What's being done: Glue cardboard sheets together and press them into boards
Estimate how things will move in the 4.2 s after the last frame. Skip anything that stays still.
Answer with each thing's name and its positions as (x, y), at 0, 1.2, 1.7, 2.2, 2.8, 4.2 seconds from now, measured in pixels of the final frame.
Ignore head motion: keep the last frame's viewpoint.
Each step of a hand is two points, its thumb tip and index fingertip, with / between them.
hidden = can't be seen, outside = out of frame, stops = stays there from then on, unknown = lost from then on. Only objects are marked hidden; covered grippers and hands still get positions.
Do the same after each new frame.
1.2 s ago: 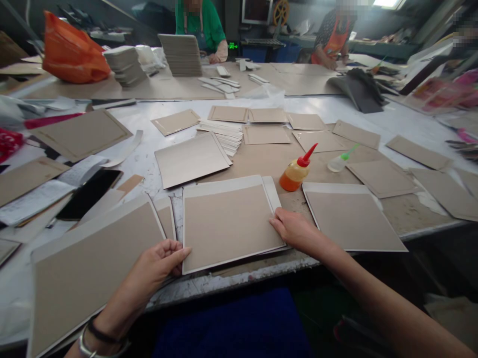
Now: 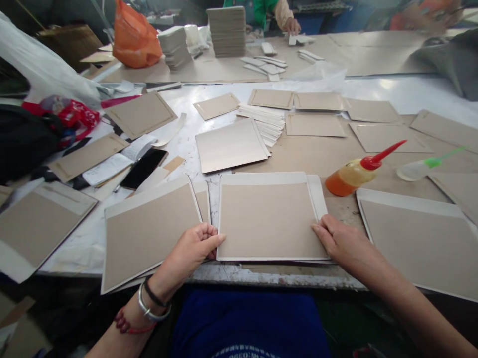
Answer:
left hand: (230, 235)/(218, 241) (234, 236)/(223, 242) (232, 238)/(220, 240) (232, 237)/(222, 239) (228, 239)/(221, 238) (205, 252)/(208, 229)
right hand: (315, 227)/(319, 235) (316, 226)/(316, 231) (326, 224)/(323, 231) (264, 224)/(274, 187) (329, 220)/(322, 209) (339, 257)/(319, 232)

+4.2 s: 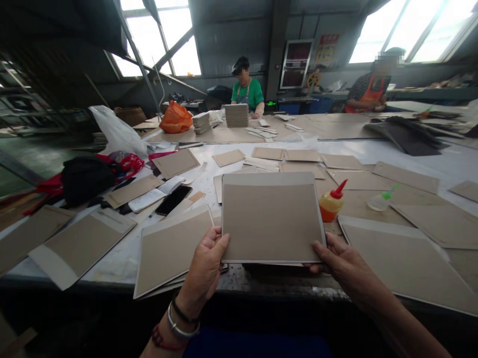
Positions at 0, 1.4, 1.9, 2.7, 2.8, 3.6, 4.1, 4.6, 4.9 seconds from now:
white-edged cardboard board: (270, 218) (255, 225) (259, 231) (255, 227) (255, 227) (261, 222) stops
left hand: (233, 233)/(231, 228) (227, 240)/(222, 237) (225, 246)/(230, 239) (231, 243)/(229, 235) (231, 241)/(229, 235) (236, 238)/(235, 232) (228, 207)/(233, 206) (226, 205)/(229, 203) (223, 205)/(229, 202)
right hand: (310, 241)/(302, 234) (290, 252)/(293, 243) (292, 254)/(288, 242) (301, 233)/(290, 235) (303, 233)/(290, 235) (294, 239)/(291, 233) (297, 235)/(294, 230) stops

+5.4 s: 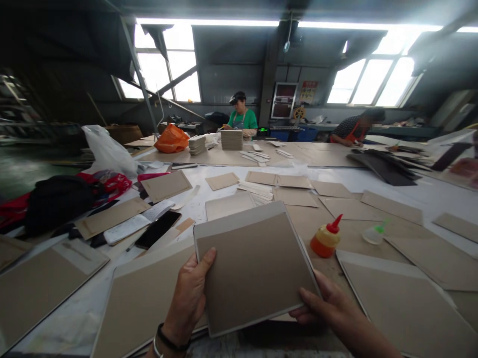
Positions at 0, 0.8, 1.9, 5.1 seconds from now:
white-edged cardboard board: (252, 266) (242, 266) (246, 270) (150, 286)
left hand: (218, 249)/(218, 241) (219, 267)/(222, 253) (225, 298)/(230, 283) unknown
right hand: (298, 287)/(291, 277) (308, 274)/(296, 277) (293, 281)/(288, 275) unknown

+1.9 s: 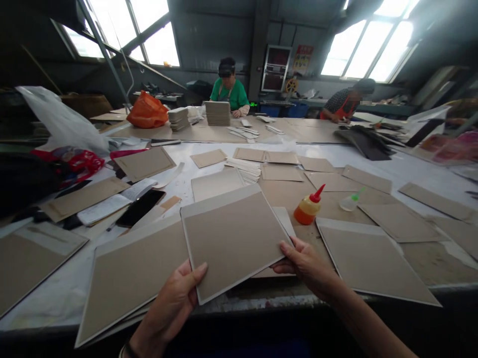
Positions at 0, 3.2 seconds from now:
white-edged cardboard board: (233, 240) (138, 261)

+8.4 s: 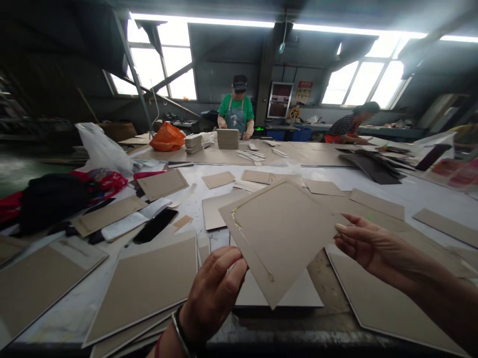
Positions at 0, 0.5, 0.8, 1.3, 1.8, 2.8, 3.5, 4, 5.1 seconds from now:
brown cardboard sheet: (278, 234) (271, 252) (267, 247) (261, 242) (266, 265) (267, 269) (266, 270) (269, 271) (265, 274)
left hand: (238, 272)/(250, 264) (221, 286)/(239, 286) (210, 261)/(216, 248) (219, 244)/(214, 238) (233, 246)/(226, 254) (238, 252)/(232, 260) (239, 254)/(232, 260) stops
right hand: (338, 231)/(342, 214) (344, 229)/(345, 221) (356, 213)/(335, 223) (315, 250)/(306, 247) (305, 263)/(302, 261) (307, 269)/(304, 266) (307, 273)/(304, 269) (305, 275)/(303, 271) (306, 277)/(303, 273)

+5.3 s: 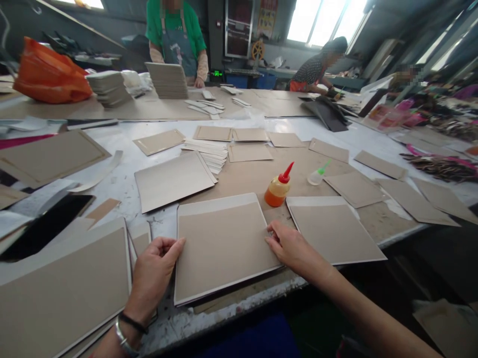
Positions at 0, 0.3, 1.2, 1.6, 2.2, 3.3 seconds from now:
brown cardboard sheet: (224, 252) (226, 247) (225, 243) (226, 245) (227, 245) (222, 234)
left hand: (186, 240)/(179, 247) (184, 238)/(180, 247) (183, 244)/(188, 232) (211, 264)/(211, 236) (222, 284)/(214, 238) (223, 255)/(212, 224)
right hand: (269, 238)/(267, 235) (269, 238)/(267, 236) (268, 237)/(266, 234) (267, 238)/(267, 235) (255, 214)/(257, 194) (233, 236)/(233, 215)

